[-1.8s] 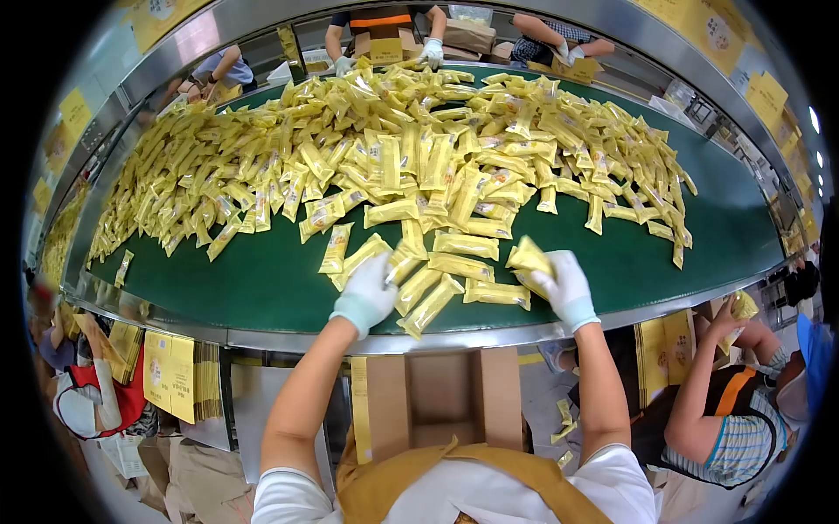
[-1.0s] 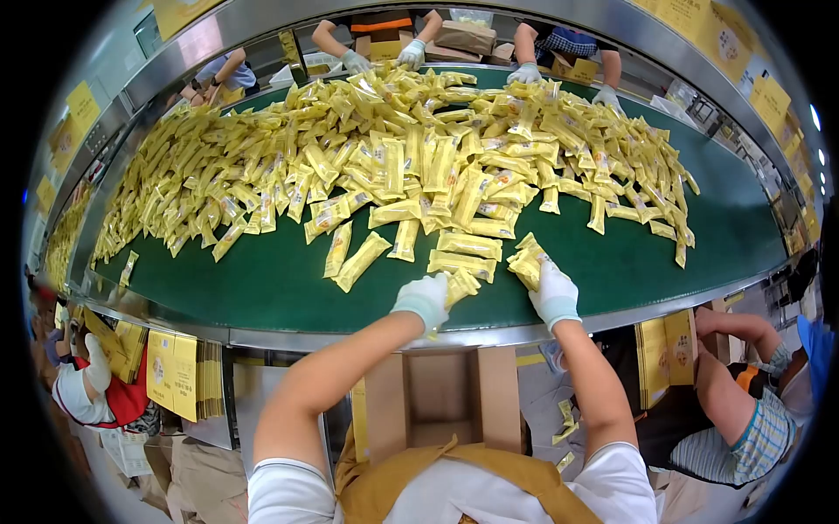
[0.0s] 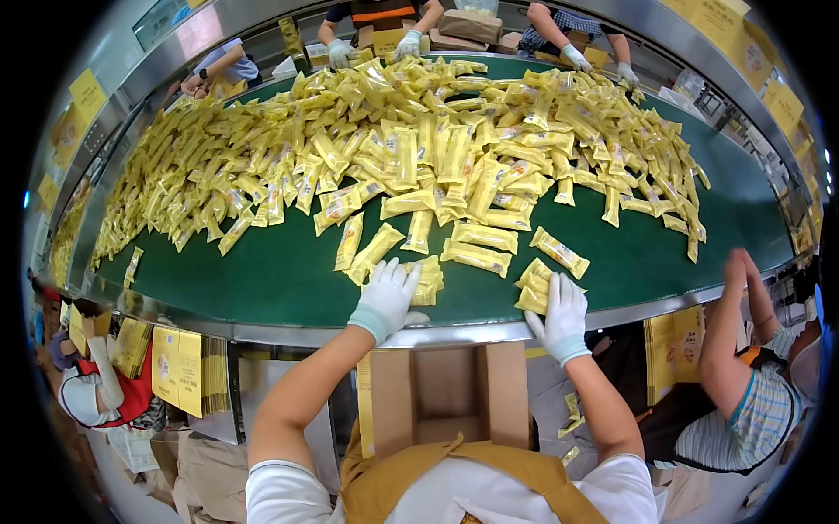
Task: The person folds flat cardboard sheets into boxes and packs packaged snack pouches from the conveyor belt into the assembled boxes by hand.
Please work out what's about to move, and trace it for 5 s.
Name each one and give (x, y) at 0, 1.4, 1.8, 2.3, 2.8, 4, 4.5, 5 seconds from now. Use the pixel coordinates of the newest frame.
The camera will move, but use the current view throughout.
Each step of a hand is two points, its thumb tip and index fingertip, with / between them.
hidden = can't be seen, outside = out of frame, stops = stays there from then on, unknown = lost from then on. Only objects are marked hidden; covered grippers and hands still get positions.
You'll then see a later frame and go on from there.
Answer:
bunch of yellow snack pouches: (419, 280) (394, 277) (322, 316) (441, 391) (427, 377) (405, 373) stops
bunch of yellow snack pouches: (536, 287) (488, 281) (465, 351) hidden hidden (414, 416) stops
left hand: (425, 308)/(416, 261) (407, 308)/(374, 245) (280, 298)/(325, 283) (434, 412)/(442, 357) (433, 386)/(441, 348) (404, 220)/(398, 188) (322, 269)/(327, 250) (380, 257)/(371, 235)
right hand: (531, 314)/(558, 272) (477, 302)/(494, 262) (467, 406)/(446, 333) (431, 446)/(419, 405) (423, 431)/(421, 414) (438, 195)/(471, 173) (414, 293)/(423, 247) (496, 277)/(510, 252)

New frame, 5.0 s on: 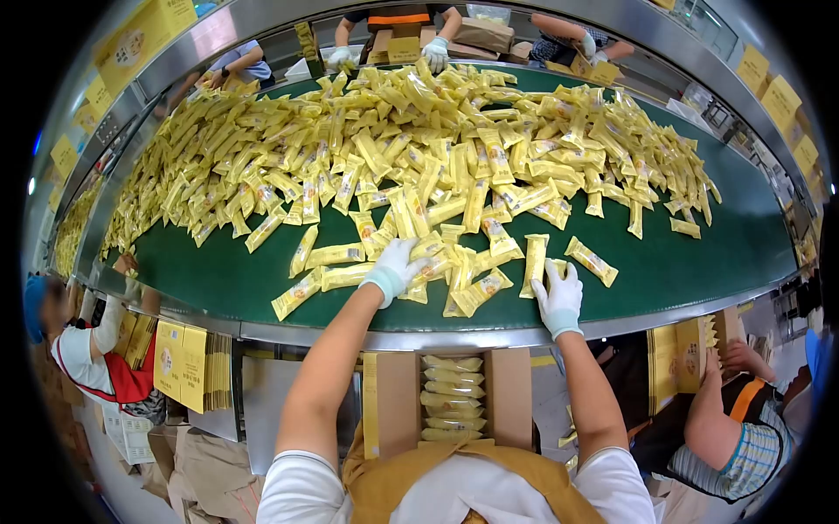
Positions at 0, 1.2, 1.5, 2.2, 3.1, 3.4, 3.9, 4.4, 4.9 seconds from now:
bunch of yellow snack pouches: (422, 255) (427, 275) (358, 270) (356, 296) (329, 304) (373, 292) (329, 291) (388, 361) (423, 380)
bunch of yellow snack pouches: (557, 271) (478, 307) (500, 291) (512, 290) (475, 303) (485, 302) (510, 301) (407, 423) (409, 432)
left hand: (426, 261)/(415, 239) (424, 299)/(413, 281) (352, 286)/(349, 269) (362, 327)/(347, 267) (333, 336)/(314, 290) (377, 321)/(357, 275) (335, 283)/(322, 263) (380, 402)/(391, 338) (419, 405)/(436, 354)
right hand: (536, 283)/(550, 260) (489, 304)/(488, 295) (512, 307)/(515, 286) (501, 320)/(525, 286) (470, 332)/(475, 291) (474, 331)/(484, 287) (500, 295)/(490, 284) (412, 436)/(396, 403) (415, 433)/(410, 419)

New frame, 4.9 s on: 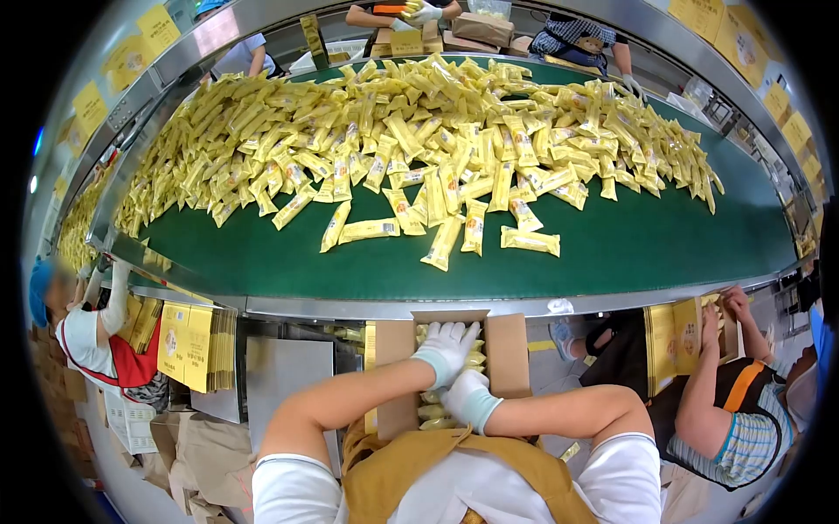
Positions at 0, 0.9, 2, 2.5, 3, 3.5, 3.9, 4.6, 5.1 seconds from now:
yellow cardboard box: (450, 373) (450, 373) (450, 373) (450, 373) (450, 373) (450, 373) (450, 373) (450, 373) (414, 385)
bunch of yellow snack pouches: hidden (445, 226) (364, 249) (440, 365) (427, 351) (427, 351) hidden hidden hidden
bunch of yellow snack pouches: hidden (482, 210) (470, 314) (456, 366) (444, 407) (444, 407) hidden hidden hidden
yellow snack pouch: hidden hidden (515, 214) (515, 214) (514, 207) (506, 275) (401, 370) (402, 367) hidden
left hand: (454, 374)/(472, 322) (448, 242)/(434, 231) (372, 277)/(347, 234) (437, 390)/(445, 347) (438, 415)/(448, 376) (430, 413)/(445, 376) (423, 421)/(429, 399) (419, 414)/(415, 373) (433, 416)/(429, 376)
right hand: (450, 403)/(444, 391) (476, 221)/(495, 208) (480, 343)/(479, 298) (425, 419)/(416, 410) (502, 229)/(511, 218) (522, 288)/(517, 276) (432, 380)/(427, 361) (424, 367)/(434, 365) (429, 334)/(437, 325)

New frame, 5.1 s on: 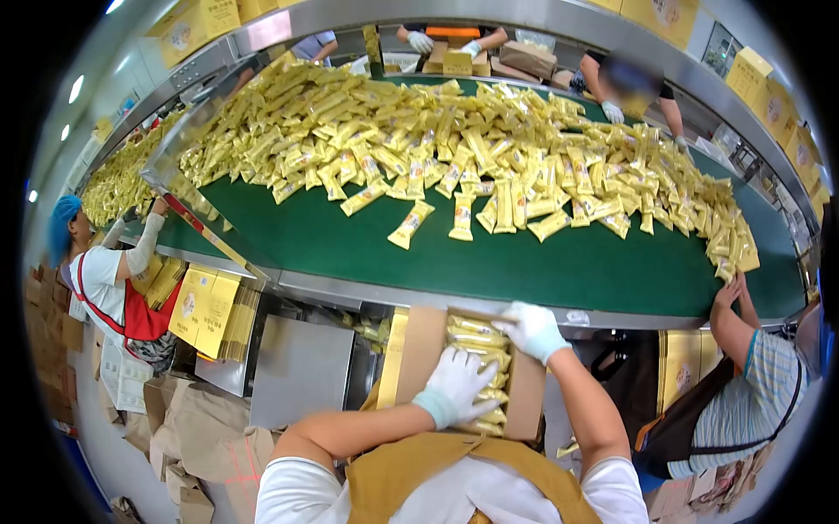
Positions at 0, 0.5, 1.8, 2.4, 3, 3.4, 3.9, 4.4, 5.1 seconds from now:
yellow cardboard box: (472, 376) (502, 325) hidden hidden hidden hidden hidden hidden hidden
yellow cardboard box: hidden (441, 371) (441, 371) (441, 371) (441, 371) (437, 370) (495, 361) (449, 367) (446, 342)
heap of yellow snack pouches: hidden hidden (506, 161) (487, 194) (477, 223) stops
left hand: (494, 402)/(494, 364) (431, 358)/(428, 331) (477, 149)/(460, 145) (474, 198)/(462, 183) (393, 332)/(373, 326) (379, 319)/(369, 315) (394, 404)/(434, 405) (401, 395)/(403, 380) (434, 344)/(437, 297)
right hand: (496, 326)/(502, 320) (564, 309)/(571, 306) (539, 159)/(553, 159) (494, 196)/(508, 188) (514, 340)/(527, 342) (514, 345)/(524, 344) (578, 341)/(583, 324) (514, 363)/(519, 354) (476, 372)/(509, 317)

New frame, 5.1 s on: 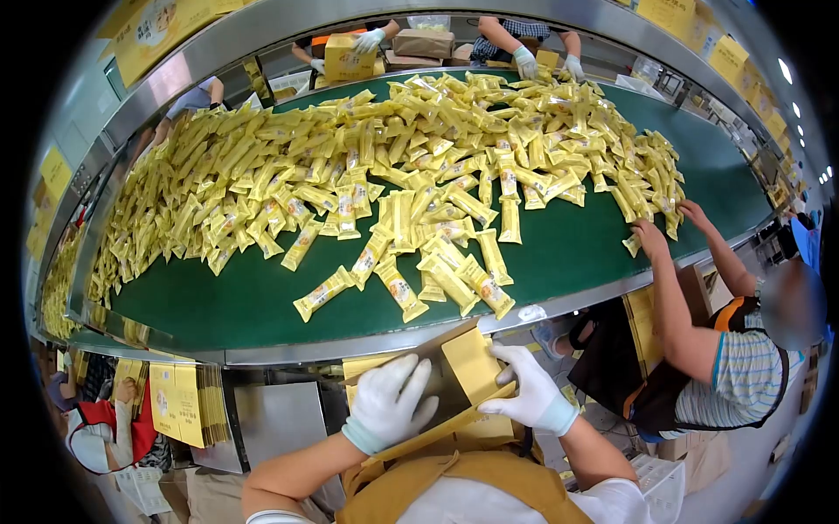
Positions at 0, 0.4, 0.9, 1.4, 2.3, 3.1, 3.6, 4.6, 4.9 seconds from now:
yellow cardboard box: (439, 390) (436, 399) (431, 396) (438, 408) (407, 406) (381, 401) stops
bunch of yellow snack pouches: hidden hidden hidden hidden hidden hidden (296, 307) (338, 250) (317, 271)
bunch of yellow snack pouches: hidden hidden hidden hidden hidden hidden (458, 280) (407, 240) (428, 271)
left hand: (429, 398)/(416, 356) (438, 420)/(428, 361) (437, 436)/(433, 359) (372, 403)/(402, 389) (355, 410)/(361, 401) (372, 278)/(367, 259) (305, 322)/(295, 292) (344, 271)/(329, 254) (319, 279)/(315, 258)
right hand: (480, 411)/(496, 344) (464, 401)/(487, 348) (485, 364)/(485, 350) (492, 394)/(514, 352) (459, 391)/(471, 363) (404, 283)/(407, 242) (473, 301)/(473, 268) (416, 266)/(426, 254) (440, 285)/(444, 263)

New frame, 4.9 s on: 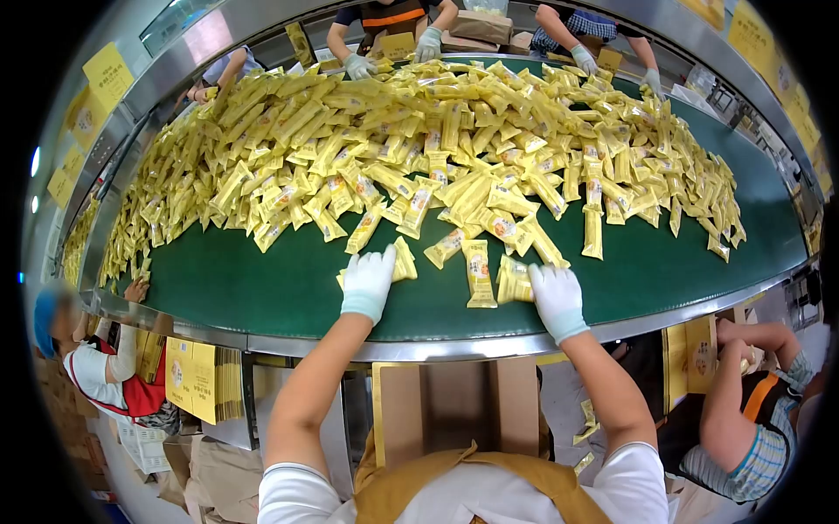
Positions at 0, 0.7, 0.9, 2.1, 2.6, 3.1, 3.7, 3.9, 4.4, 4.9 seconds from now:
bunch of yellow snack pouches: (391, 265) (396, 283) (397, 267) (409, 297) (342, 374) (428, 396) (435, 384) (420, 387) stops
bunch of yellow snack pouches: (518, 280) (463, 294) (500, 314) (498, 289) (442, 413) (435, 423) (426, 435) (429, 427) stops
left hand: (391, 273)/(389, 249) (407, 314)/(379, 264) (419, 286)/(395, 252) (418, 333)/(403, 266) (329, 369)/(364, 321) (440, 402)/(453, 369) (418, 420)/(437, 383) (383, 308)/(401, 301) (420, 229)/(407, 198) (365, 321)/(365, 280)
right hand: (524, 295)/(533, 273) (481, 322)/(471, 281) (520, 338)/(502, 301) (495, 325)/(510, 263) (454, 449)/(427, 399) (441, 462)/(428, 437) (435, 457)/(434, 433) (505, 293)/(497, 277) (458, 218)/(476, 203) (480, 294)/(486, 264)

